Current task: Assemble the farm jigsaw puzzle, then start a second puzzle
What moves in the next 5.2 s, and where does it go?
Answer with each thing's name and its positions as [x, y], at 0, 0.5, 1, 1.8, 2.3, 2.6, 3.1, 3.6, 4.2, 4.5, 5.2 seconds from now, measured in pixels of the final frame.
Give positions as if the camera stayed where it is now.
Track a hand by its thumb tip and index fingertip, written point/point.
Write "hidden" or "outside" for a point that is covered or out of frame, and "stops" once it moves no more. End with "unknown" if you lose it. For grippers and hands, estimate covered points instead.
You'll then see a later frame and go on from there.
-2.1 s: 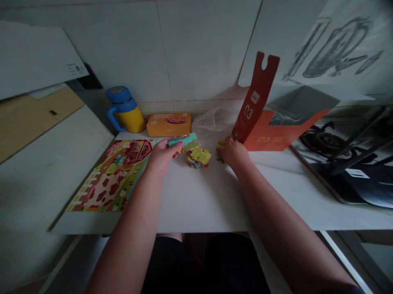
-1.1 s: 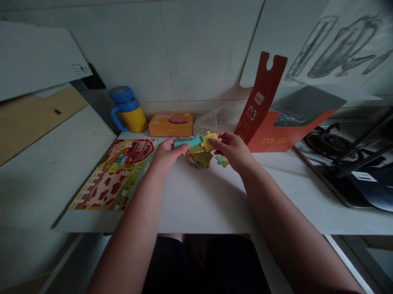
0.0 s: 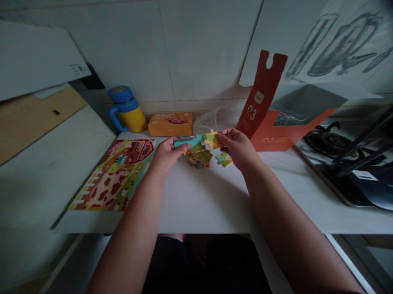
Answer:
teal and green joined puzzle section: [189, 145] [189, 143] [187, 143] [170, 153] [170, 173] [186, 187] [192, 191] stops
yellow puzzle piece: [212, 140] [225, 138] [221, 146] hidden hidden hidden hidden [216, 148] stops
green-backed orange and yellow puzzle piece: hidden hidden hidden hidden [205, 151] [208, 148] [209, 144] [185, 142] [171, 149] [164, 151] [164, 151]
green-backed striped puzzle piece: hidden hidden hidden [201, 154] [209, 151] [213, 148] [213, 138] [216, 130] [229, 160] [236, 170] [236, 170]
left hand: [191, 145]/[185, 142] [192, 145]/[185, 142] [191, 145]/[184, 140] [169, 153]/[165, 146] [172, 174]/[169, 167] [187, 188]/[186, 181] [199, 180]/[193, 177] [183, 142]/[181, 145] [173, 154]/[175, 155] [199, 162]/[193, 149] [200, 163]/[197, 152]
right hand: [215, 136]/[221, 136] [229, 137]/[231, 131] [223, 143]/[223, 139] [199, 163]/[201, 152] [205, 160]/[206, 148] [208, 154]/[210, 142] [210, 142]/[213, 134] [217, 136]/[218, 127] [235, 161]/[237, 161] [218, 154]/[222, 154] [204, 158]/[206, 145]

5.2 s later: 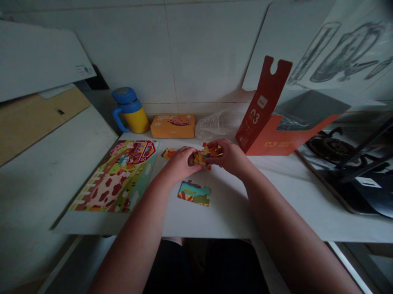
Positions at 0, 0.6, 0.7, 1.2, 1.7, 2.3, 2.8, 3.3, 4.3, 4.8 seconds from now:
yellow and blue puzzle piece: [205, 152] [199, 146] [197, 145] [180, 143] [185, 143] stops
orange and red puzzle piece: [212, 151] [214, 139] [216, 138] [213, 142] [226, 142] [236, 148] [227, 145] stops
blue, yellow and brown puzzle piece: hidden hidden hidden hidden hidden hidden hidden [194, 159] [192, 148] [193, 147]
left hand: [202, 166]/[199, 155] [198, 152]/[194, 148] [194, 149]/[190, 146] [182, 147]/[179, 142] [180, 150]/[180, 146] [204, 170]/[201, 154] [201, 167]/[201, 156] [195, 167]/[199, 154] [194, 148]/[193, 147] [193, 147]/[191, 148]
right hand: [206, 160]/[208, 148] [206, 147]/[213, 134] [210, 145]/[217, 133] [209, 148]/[211, 137] [218, 145]/[223, 140] [230, 155]/[234, 152] [225, 151]/[224, 146] [201, 167]/[201, 157] [199, 159]/[200, 150] [197, 157]/[203, 146]

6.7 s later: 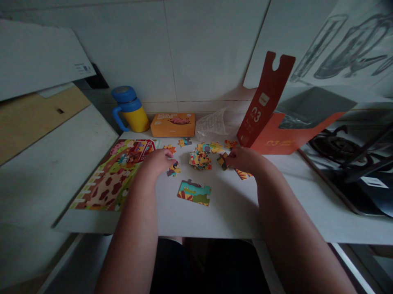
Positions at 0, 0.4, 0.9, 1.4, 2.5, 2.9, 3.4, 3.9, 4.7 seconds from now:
white and teal puzzle piece: hidden hidden [190, 160] [187, 151] hidden hidden [178, 155] stops
red and yellow patterned puzzle piece: hidden hidden [203, 159] [219, 151] [219, 169] [219, 165] [211, 177] [222, 170] [220, 178]
olive green and white puzzle piece: hidden hidden hidden [200, 161] [199, 161] [183, 148] [160, 155] [165, 158] hidden
left hand: [175, 163]/[172, 160] [196, 173]/[194, 153] [195, 170]/[195, 158] [187, 161]/[184, 148] [195, 169]/[194, 159] [189, 154]/[179, 148] [165, 158]/[154, 157] [169, 160]/[161, 158] [170, 160]/[167, 150]
right hand: [225, 160]/[230, 166] [204, 163]/[204, 149] [202, 167]/[201, 154] [212, 158]/[214, 146] [218, 176]/[216, 168] [219, 173]/[215, 164] [213, 188]/[207, 178] [222, 179]/[221, 171] [208, 166]/[207, 154]

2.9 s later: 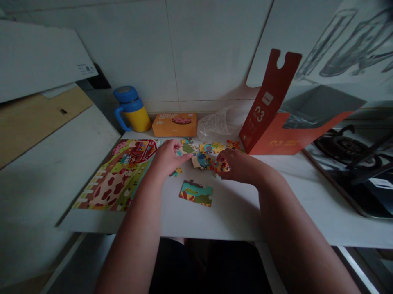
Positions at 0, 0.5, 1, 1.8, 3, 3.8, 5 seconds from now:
red and yellow patterned puzzle piece: [222, 166] [214, 178] [224, 170] [222, 179] stops
olive green and white puzzle piece: [185, 148] [161, 155] [166, 158] hidden hidden hidden [161, 163]
left hand: [190, 154]/[181, 148] [166, 158]/[155, 157] [171, 160]/[163, 158] [172, 159]/[169, 150] [184, 164]/[182, 165] [178, 155]/[177, 153] [199, 165]/[199, 156]
right hand: [221, 174]/[217, 164] [216, 189]/[209, 179] [224, 179]/[223, 171] [210, 166]/[209, 154] [203, 164]/[206, 154] [197, 167]/[196, 154] [211, 160]/[211, 151]

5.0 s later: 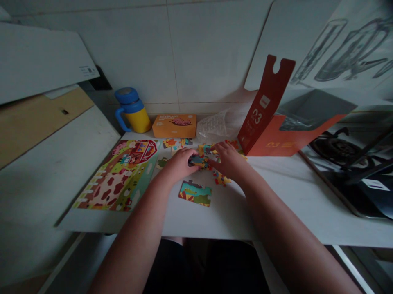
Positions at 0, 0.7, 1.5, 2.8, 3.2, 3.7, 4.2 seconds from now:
teal multicolored puzzle piece: [200, 160] [212, 151] hidden hidden hidden hidden hidden
green puzzle piece: hidden hidden hidden [201, 161] [197, 154] [186, 146] [191, 151]
dark green and red puzzle piece: hidden hidden hidden hidden [204, 164] [213, 154] [221, 152]
left hand: [198, 166]/[198, 157] [198, 166]/[196, 153] [196, 164]/[197, 152] [195, 162]/[198, 156] [190, 155]/[191, 148] [180, 146]/[180, 146] [183, 149]/[185, 148]
right hand: [210, 160]/[210, 152] [209, 155]/[213, 148] [203, 166]/[203, 155] [200, 167]/[200, 155] [204, 173]/[202, 153] [212, 160]/[212, 143] [218, 153]/[216, 151]

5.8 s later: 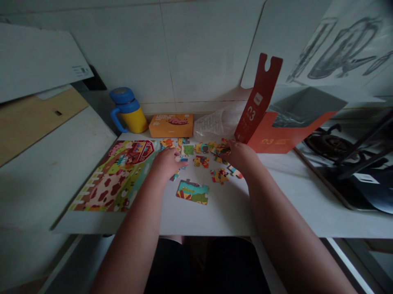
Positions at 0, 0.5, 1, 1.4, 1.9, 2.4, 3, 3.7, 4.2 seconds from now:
left hand: [185, 163]/[180, 157] [187, 167]/[185, 159] [183, 165]/[185, 159] [181, 162]/[183, 158] [183, 161]/[183, 159] [183, 161]/[183, 159] [183, 161]/[183, 160] [196, 191]/[194, 182] [193, 190]/[190, 186]
right hand: [223, 155]/[226, 148] [215, 153]/[217, 147] [216, 154]/[218, 153] [245, 131]/[244, 136] unknown

